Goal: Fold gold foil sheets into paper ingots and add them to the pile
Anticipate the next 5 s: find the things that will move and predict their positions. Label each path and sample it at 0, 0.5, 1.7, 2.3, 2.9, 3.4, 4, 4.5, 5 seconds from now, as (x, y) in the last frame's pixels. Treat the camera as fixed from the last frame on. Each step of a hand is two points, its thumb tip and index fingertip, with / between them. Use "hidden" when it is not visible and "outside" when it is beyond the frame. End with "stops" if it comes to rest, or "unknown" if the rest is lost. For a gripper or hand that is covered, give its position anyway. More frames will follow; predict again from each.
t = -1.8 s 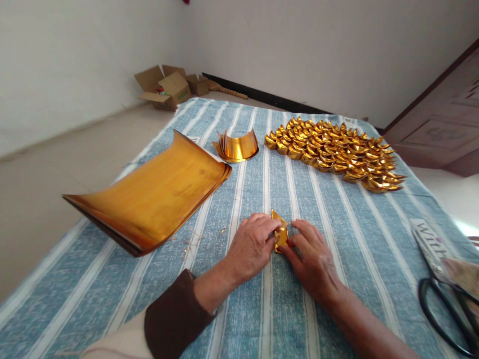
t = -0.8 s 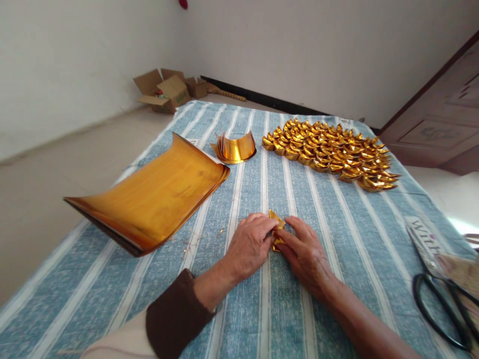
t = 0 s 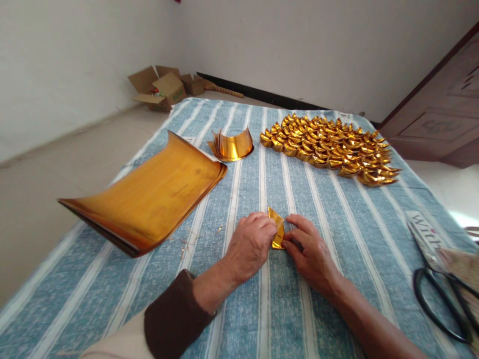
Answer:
small folded gold foil piece: (277, 230) (277, 229) (276, 229) (277, 230) (276, 231) (276, 230) (278, 225) (264, 223) (252, 212)
left hand: (276, 234)/(278, 237) (276, 233)/(278, 235) (275, 233)/(278, 235) (280, 245)/(278, 238) (279, 246)/(277, 239) (270, 236)/(276, 231) (268, 223)/(265, 207) (265, 223)/(266, 223) (252, 215)/(253, 215)
right hand: (286, 240)/(282, 244) (279, 241)/(283, 245) (281, 242)/(283, 243) (284, 241)/(284, 244) (286, 242)/(283, 244) (280, 245)/(280, 241) (284, 245)/(283, 250) (273, 246)/(265, 250) (259, 230)/(255, 233)

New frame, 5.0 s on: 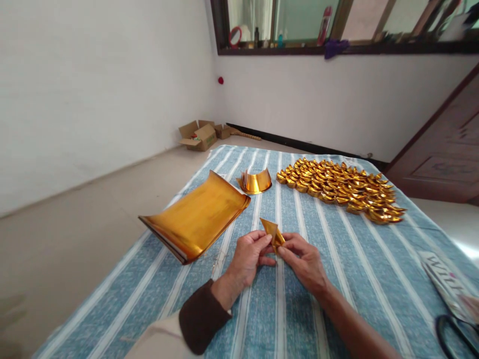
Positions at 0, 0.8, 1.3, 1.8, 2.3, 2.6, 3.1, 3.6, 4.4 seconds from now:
left hand: (273, 237)/(274, 237) (277, 240)/(276, 240) (278, 241)/(277, 242) (278, 242)/(275, 244) (276, 241)/(272, 243) (277, 242)/(273, 241) (276, 243)/(276, 241) stops
right hand: (279, 249)/(275, 252) (280, 242)/(282, 248) (278, 247)/(278, 250) (277, 249)/(281, 247) (280, 246)/(285, 254) stops

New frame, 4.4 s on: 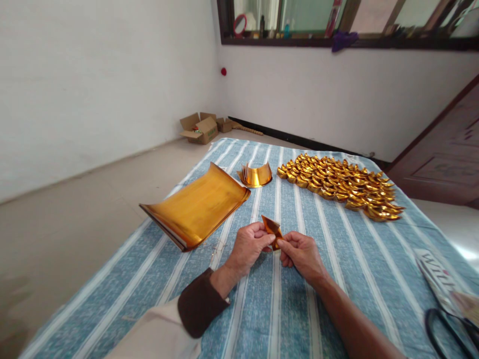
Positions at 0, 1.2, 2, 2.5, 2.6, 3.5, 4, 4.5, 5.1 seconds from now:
small folded gold foil piece: (272, 231) (282, 247) (282, 255) (279, 248) (280, 248) (279, 246) stops
left hand: (277, 237)/(277, 232) (282, 248)/(281, 248) (282, 253)/(282, 245) (282, 255)/(283, 242) (282, 255)/(283, 242) (276, 249)/(283, 236) (276, 248)/(282, 234) (277, 248)/(278, 228) (276, 247)/(273, 241)
right hand: (276, 239)/(282, 249) (289, 249)/(289, 258) (286, 258)/(289, 268) (284, 258)/(287, 267) (283, 256)/(287, 266) (283, 250)/(286, 259) (283, 250)/(286, 259) (280, 248)/(286, 258) (281, 249)/(283, 257)

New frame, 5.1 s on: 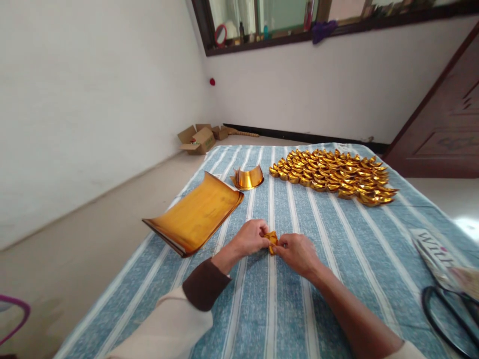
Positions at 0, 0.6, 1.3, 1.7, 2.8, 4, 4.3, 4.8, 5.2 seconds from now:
left hand: (270, 245)/(267, 239) (272, 242)/(270, 238) (272, 238)/(269, 236) (271, 236)/(268, 236) (272, 238)/(270, 238) (267, 232)/(263, 231) (267, 234)/(264, 229) (270, 240)/(270, 237) (271, 238)/(271, 236)
right hand: (276, 246)/(279, 253) (272, 244)/(276, 253) (272, 241)/(279, 253) (274, 241)/(279, 251) (272, 244)/(276, 254) (273, 241)/(275, 245) (273, 239)/(275, 245) (272, 239)/(276, 245) (275, 236)/(275, 241)

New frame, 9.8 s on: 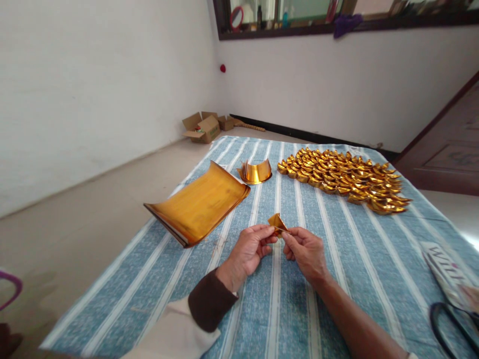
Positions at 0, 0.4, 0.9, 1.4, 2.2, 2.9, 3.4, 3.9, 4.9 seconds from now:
right hand: (282, 232)/(282, 236) (282, 235)/(279, 234) (282, 236)/(279, 236) (282, 236)/(280, 238) (281, 239)/(277, 229) (283, 240)/(276, 231) stops

